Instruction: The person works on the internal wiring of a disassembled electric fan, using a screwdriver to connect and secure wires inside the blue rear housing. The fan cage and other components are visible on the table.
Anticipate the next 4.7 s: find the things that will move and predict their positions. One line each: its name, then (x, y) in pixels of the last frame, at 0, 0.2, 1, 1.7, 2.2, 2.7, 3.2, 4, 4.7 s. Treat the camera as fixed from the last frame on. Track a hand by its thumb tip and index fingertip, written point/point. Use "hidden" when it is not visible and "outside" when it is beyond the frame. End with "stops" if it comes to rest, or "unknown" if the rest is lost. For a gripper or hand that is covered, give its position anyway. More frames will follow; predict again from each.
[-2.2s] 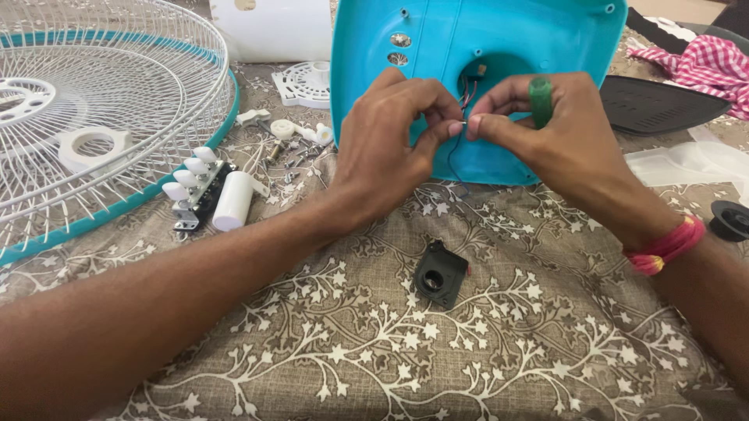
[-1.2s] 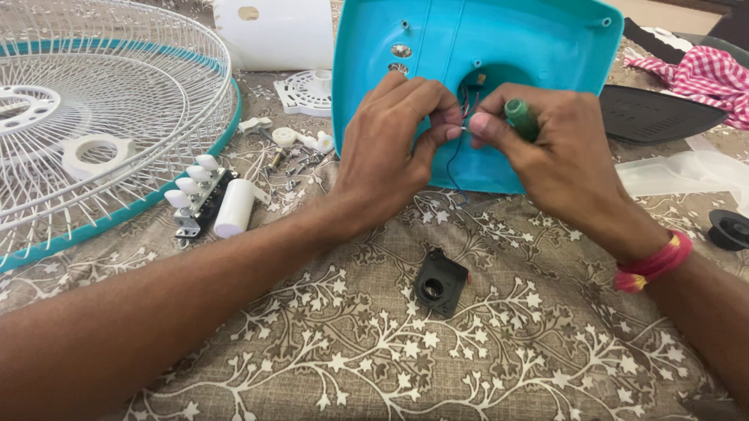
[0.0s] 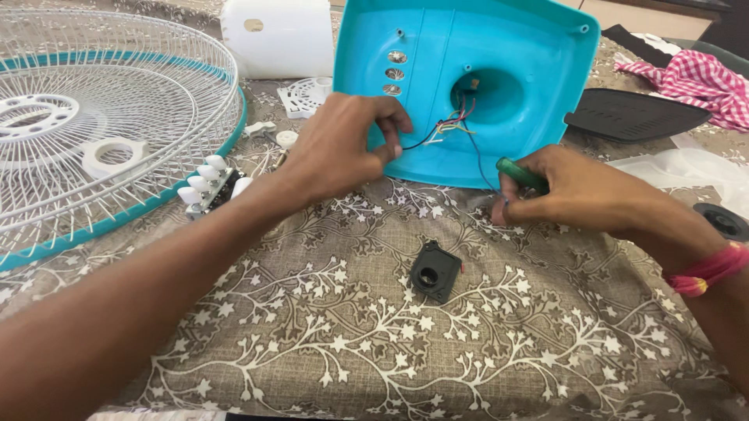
green-handled screwdriver: (523, 177) (522, 181) (510, 145) (489, 159) (494, 170) (518, 115) (499, 132) (501, 133) (489, 128)
bundle of thin electrical wires: (451, 126) (454, 130) (451, 143) (447, 150) (450, 147) (449, 141) stops
left hand: (390, 146)/(408, 127) (396, 171)/(389, 165) (448, 180)/(448, 195) (448, 168)/(451, 137) (440, 184)/(439, 179) (435, 190)/(436, 185) (440, 193)/(438, 183) (437, 193)/(437, 184) (448, 196)/(436, 187)
right hand: (493, 217)/(518, 207) (501, 223)/(528, 219) (466, 176)/(462, 176) (460, 192)/(459, 191) (462, 203)/(474, 194) (546, 52)/(546, 112) (499, 84)/(524, 131) (501, 86)/(524, 131) (487, 85)/(509, 130)

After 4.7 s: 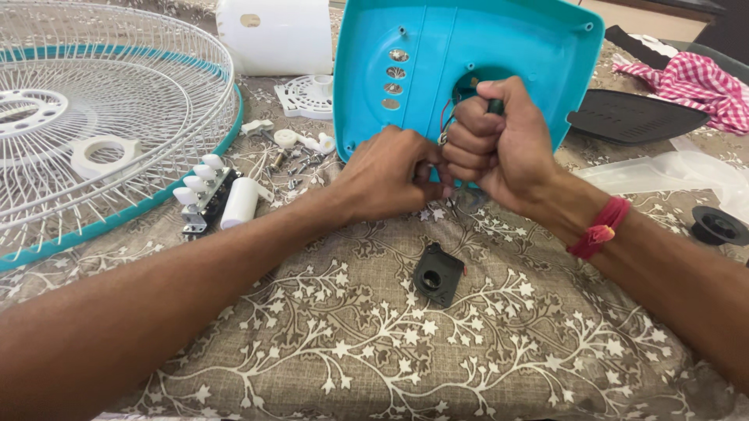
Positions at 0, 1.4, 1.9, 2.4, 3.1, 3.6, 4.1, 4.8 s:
green-handled screwdriver: (487, 126) (480, 145) (479, 144) (472, 143) (472, 148) (446, 138) (478, 117) (527, 143)
left hand: (444, 194)/(433, 186) (467, 199)/(465, 186) (464, 198)/(460, 187) (462, 200)/(460, 188) (466, 201)/(462, 193) (465, 185)/(454, 186) (427, 192)/(444, 185) (428, 137)/(425, 130)
right hand: (485, 83)/(507, 128) (491, 14)/(508, 67) outside/(557, 18) outside/(507, 39) outside/(501, 37) (430, 130)/(436, 89) (465, 133)/(453, 140) (462, 149)/(461, 146)

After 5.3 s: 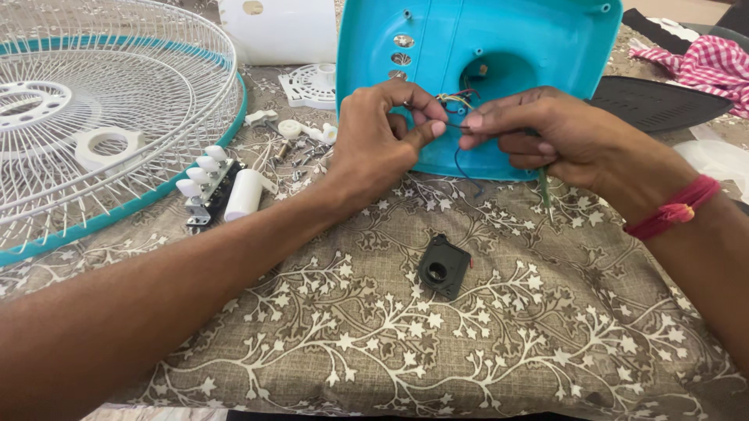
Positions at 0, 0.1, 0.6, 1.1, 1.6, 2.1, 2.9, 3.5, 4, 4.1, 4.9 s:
green-handled screwdriver: (537, 154) (539, 158) (524, 148) (525, 115) (536, 112) (515, 123) (524, 134) (530, 121) (531, 117) (531, 119) (524, 123)
left hand: (439, 129)/(438, 125) (439, 126)/(436, 120) (442, 123)/(437, 122) (447, 132)/(443, 124) (449, 122)/(449, 111) (462, 126)/(445, 109) (460, 122)/(446, 110) (457, 128)/(453, 118) (449, 122)/(448, 118) (448, 125)/(446, 124) (441, 135)/(443, 135)
right hand: (479, 120)/(469, 134) (479, 113)/(468, 137) (469, 130)/(463, 136) (464, 109)/(462, 110) (463, 107)/(470, 100) (459, 110)/(462, 107) (465, 108)/(456, 113) (469, 118)/(462, 116) (473, 118)/(465, 125) (471, 121)/(463, 131) (469, 133)/(465, 148)

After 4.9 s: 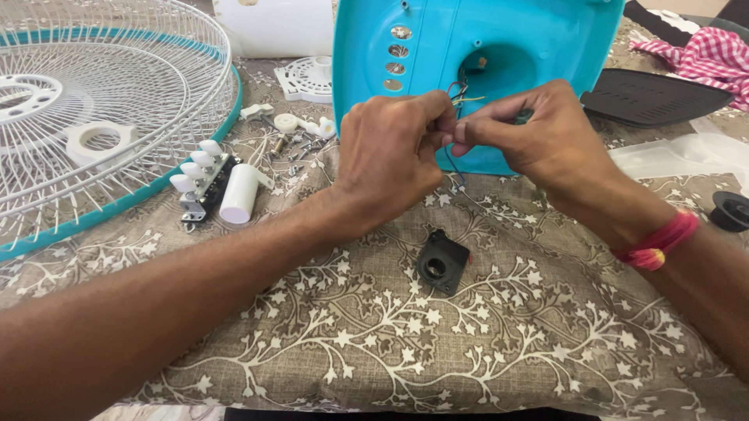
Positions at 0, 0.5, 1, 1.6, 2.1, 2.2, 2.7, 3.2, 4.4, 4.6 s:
green-handled screwdriver: (523, 118) (534, 133) (528, 116) (520, 115) (536, 105) (539, 104) (541, 108) (534, 110) (534, 136) (542, 124)
bundle of thin electrical wires: (456, 117) (461, 111) (459, 113) (459, 110) (463, 104) (463, 104) (463, 110) (460, 112) (463, 103) (462, 105)
left hand: (439, 131)/(441, 130) (447, 112)/(445, 108) (442, 125)/(443, 119) (446, 119)/(450, 113) (450, 105)/(450, 93) (450, 107)/(451, 98) (449, 119)/(453, 114) (445, 119)/(446, 116) (449, 104)/(449, 99) (446, 108)/(450, 101)
right hand: (467, 128)/(463, 144) (473, 111)/(464, 118) (468, 117)/(460, 128) (473, 118)/(462, 125) (476, 98)/(466, 109) (477, 98)/(469, 106) (477, 109)/(476, 111) (474, 115)/(470, 126) (480, 100)/(467, 109) (479, 101)/(472, 111)

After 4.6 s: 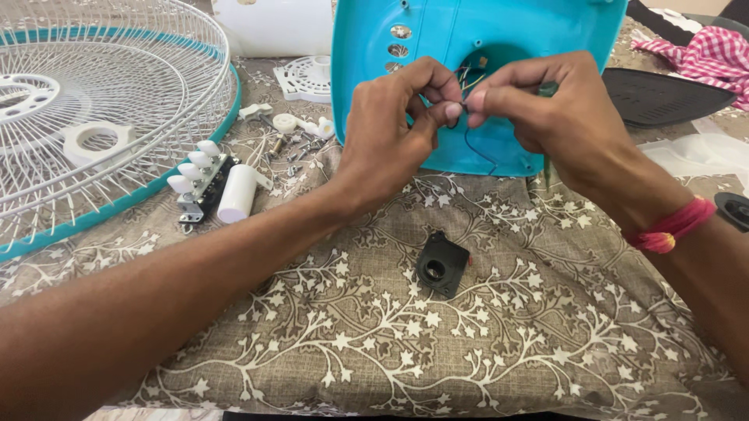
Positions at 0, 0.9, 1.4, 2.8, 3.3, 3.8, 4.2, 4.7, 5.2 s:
green-handled screwdriver: (545, 123) (546, 102) (547, 103) (537, 109) (532, 115) (538, 110) (538, 109) (524, 117) (530, 112)
bundle of thin electrical wires: (465, 103) (465, 107) (464, 111) (461, 120) (458, 117) (456, 113) (460, 111) (466, 108) (470, 108)
left hand: (449, 106)/(452, 99) (462, 114)/(456, 116) (454, 112)/(449, 117) (439, 131)/(444, 126) (438, 129)/(446, 131) (438, 119)/(442, 129) (452, 116)/(454, 123) (462, 119)/(462, 118) (466, 115)/(468, 118)
right hand: (481, 100)/(475, 109) (476, 103)/(477, 91) (480, 118)/(478, 112) (472, 137)/(468, 139) (470, 142)/(473, 140) (462, 132)/(473, 122) (469, 110)/(502, 73) (480, 106)/(502, 85) (485, 78)/(480, 86)

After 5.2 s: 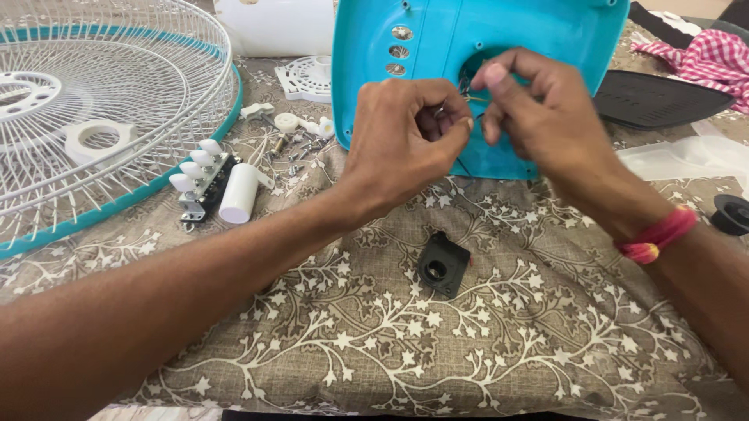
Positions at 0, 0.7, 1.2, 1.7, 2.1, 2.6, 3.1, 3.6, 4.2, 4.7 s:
left hand: (464, 117)/(466, 120) (453, 100)/(450, 120) (457, 109)/(447, 115) (448, 116)/(439, 126) (447, 117)/(442, 126) (450, 111)/(453, 118) (460, 122)/(471, 119) (454, 99)/(450, 111) (462, 95)/(458, 98) (455, 104)/(446, 108)
right hand: (483, 80)/(478, 88) (471, 107)/(471, 108) (477, 117)/(480, 109) (469, 127)/(470, 125) (468, 129)/(469, 126) (470, 112)/(465, 122) (475, 109)/(466, 116) (471, 113)/(468, 111) (478, 101)/(476, 122) (474, 109)/(477, 110)

